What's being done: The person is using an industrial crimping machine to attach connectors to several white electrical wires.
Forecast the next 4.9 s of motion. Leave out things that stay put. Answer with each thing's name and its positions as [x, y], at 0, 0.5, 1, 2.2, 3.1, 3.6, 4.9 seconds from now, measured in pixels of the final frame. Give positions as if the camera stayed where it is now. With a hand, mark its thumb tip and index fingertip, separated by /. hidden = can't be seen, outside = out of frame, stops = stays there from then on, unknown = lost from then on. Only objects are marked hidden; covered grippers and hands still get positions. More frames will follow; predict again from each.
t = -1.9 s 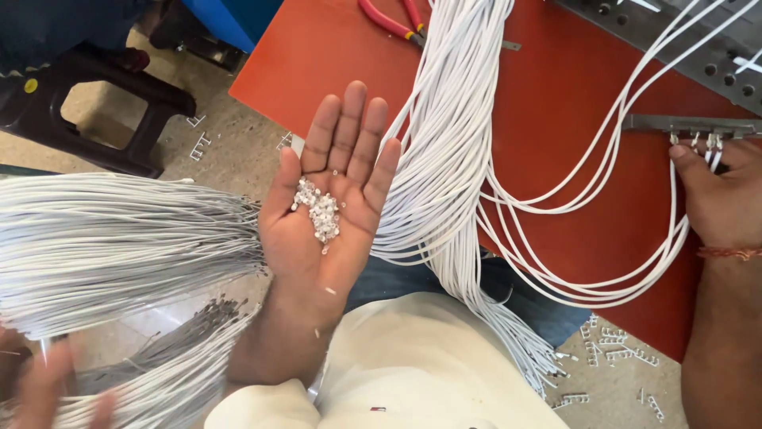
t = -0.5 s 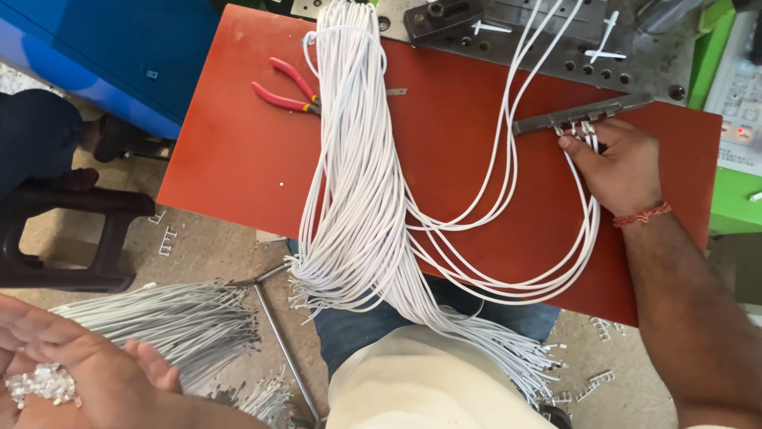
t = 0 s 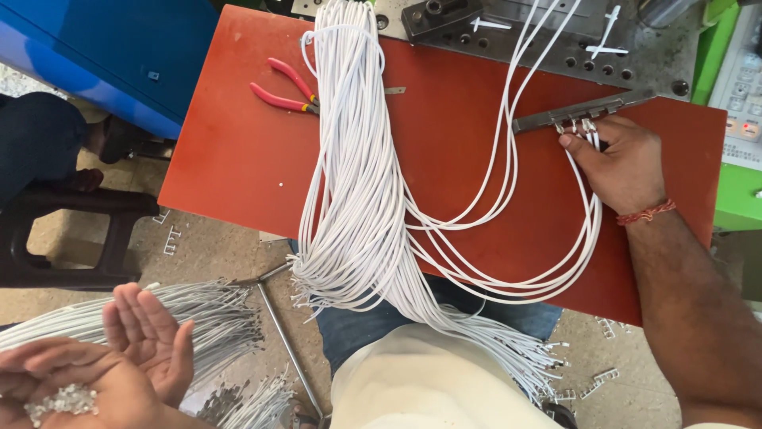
handful of small clear plastic pieces: [62, 403] [100, 413] hidden hidden hidden hidden hidden
left hand: [154, 325]/[122, 296] outside/[56, 384] unknown
right hand: [565, 139]/[571, 124] [559, 141]/[566, 128] [562, 138]/[567, 124] [576, 140]/[583, 136] [594, 139]/[603, 126] [588, 141]/[597, 133] [598, 131]/[610, 124]

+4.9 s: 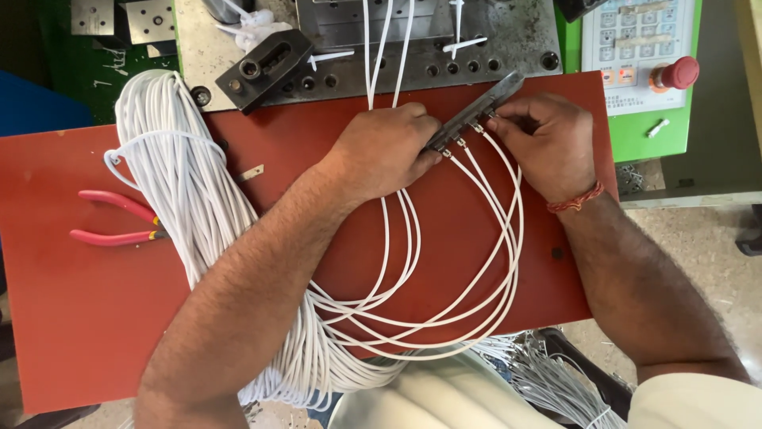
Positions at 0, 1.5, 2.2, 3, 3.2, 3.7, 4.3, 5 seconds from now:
dark metal connector holder bar: [474, 111] [454, 116] [454, 116] [454, 116] [454, 116] [454, 116] [454, 116] [432, 112]
dark metal connector holder bar: hidden hidden outside outside outside [329, 129] stops
small set of white wires with connectors: [491, 298] [499, 268] [499, 268] [499, 268] [499, 268] [499, 268] [499, 268] [488, 259]
small set of white wires with connectors: [402, 232] [391, 198] [385, 196] [383, 195] [388, 191] [383, 197] [384, 200] hidden
white plastic molding runner: hidden hidden [465, 90] [655, 116] stops
left hand: [435, 160]/[423, 143] [389, 50]/[354, 65] [410, 76]/[360, 66] [369, 92]/outside [375, 90]/outside [368, 89]/outside [375, 67]/[392, 14] [163, 410]/[122, 401]
right hand: [492, 123]/[502, 112] outside [446, 92]/[472, 85] outside outside [606, 85]/[618, 42] outside [452, 119]/[442, 83]

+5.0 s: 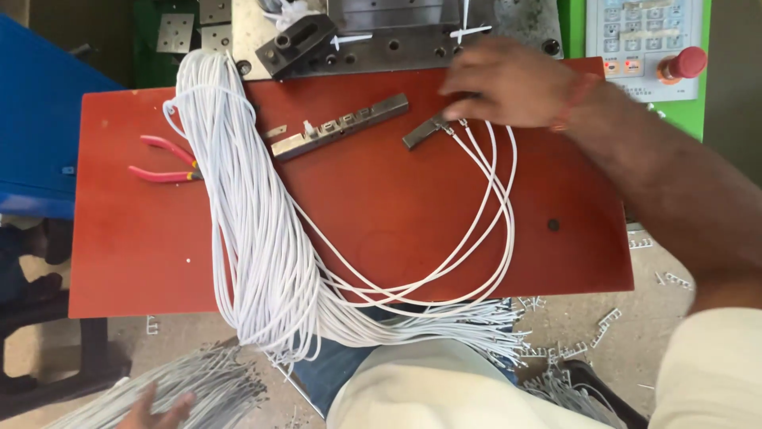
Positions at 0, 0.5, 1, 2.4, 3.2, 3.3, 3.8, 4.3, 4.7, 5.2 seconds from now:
dark metal connector holder bar: [441, 122] [439, 92] [424, 47] hidden hidden hidden hidden hidden hidden hidden
small set of white wires with connectors: [482, 256] [482, 236] [465, 229] [384, 167] [390, 171] [389, 170] [387, 171] [388, 167] [388, 170] [388, 178]
left hand: [175, 396]/[140, 382] [453, 167]/[453, 148] [465, 111]/[479, 119] outside outside outside outside outside outside [330, 7]/outside
right hand: [453, 124]/[445, 91] [454, 100]/[454, 84] [431, 46]/[441, 32] outside outside outside outside outside outside [364, 13]/outside

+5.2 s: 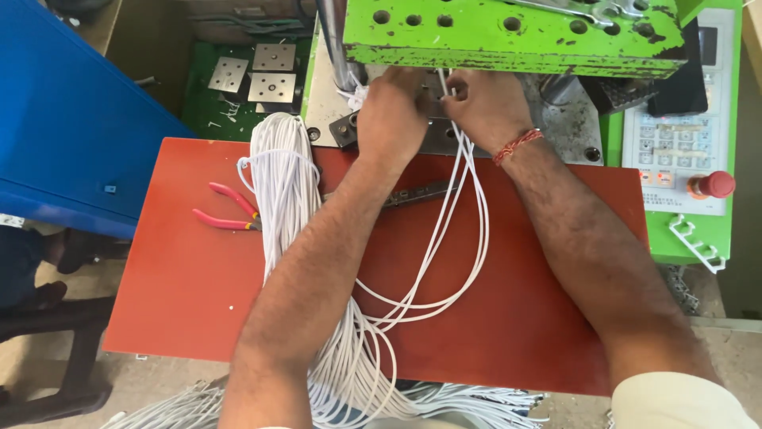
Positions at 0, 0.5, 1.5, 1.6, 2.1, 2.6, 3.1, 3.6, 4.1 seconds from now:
left hand: [420, 94]/[420, 80] [416, 121]/[424, 117] [416, 121]/[417, 111] [416, 121]/[416, 109] [416, 125]/[421, 119] [417, 124]/[419, 117] [422, 130]/[423, 118] stops
right hand: [446, 102]/[447, 87] [448, 104]/[443, 80] [443, 100]/[446, 94] [442, 100]/[445, 92] [437, 104]/[444, 102] [440, 104]/[443, 101] [442, 103]/[444, 102] [447, 110]/[447, 108] [447, 106]/[450, 102]

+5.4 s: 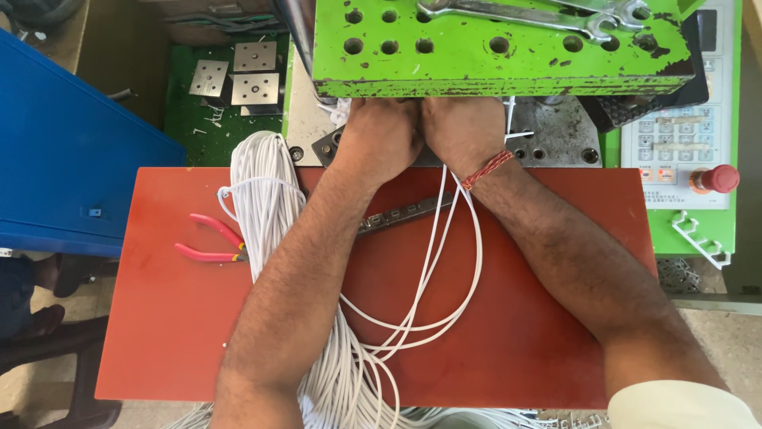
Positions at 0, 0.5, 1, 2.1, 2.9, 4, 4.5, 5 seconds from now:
small set of white wires with connectors: [448, 272] [447, 273] [446, 274] [453, 267] [475, 248] stops
left hand: [412, 131]/[403, 120] [411, 131]/[404, 114] [408, 122]/[407, 116] outside outside/[383, 422] [323, 412]/[314, 384] [243, 408]/[233, 375] [335, 309]/[327, 262]
right hand: [429, 99]/[436, 98] [432, 95]/[438, 96] [427, 95]/[431, 93] [432, 116]/[430, 82] [676, 323]/[680, 285] unknown

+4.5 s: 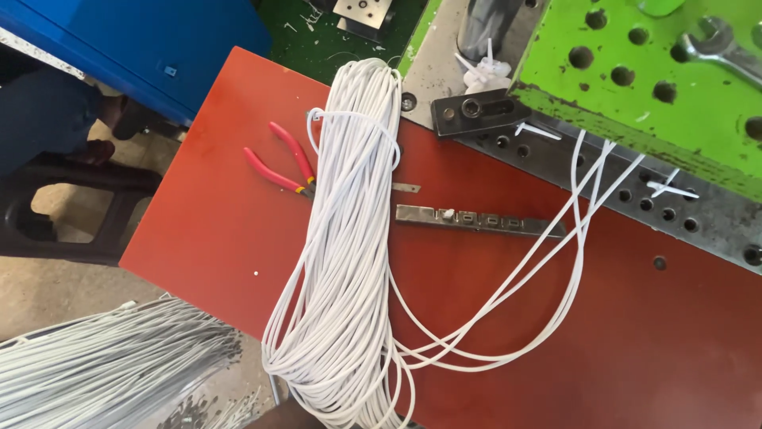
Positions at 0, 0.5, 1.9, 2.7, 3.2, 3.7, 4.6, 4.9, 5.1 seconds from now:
left hand: [228, 344]/[228, 309] [358, 296]/[368, 244] outside/[378, 413] outside outside outside [535, 306]/[549, 292] [572, 304]/[582, 299] [602, 304]/[613, 262]

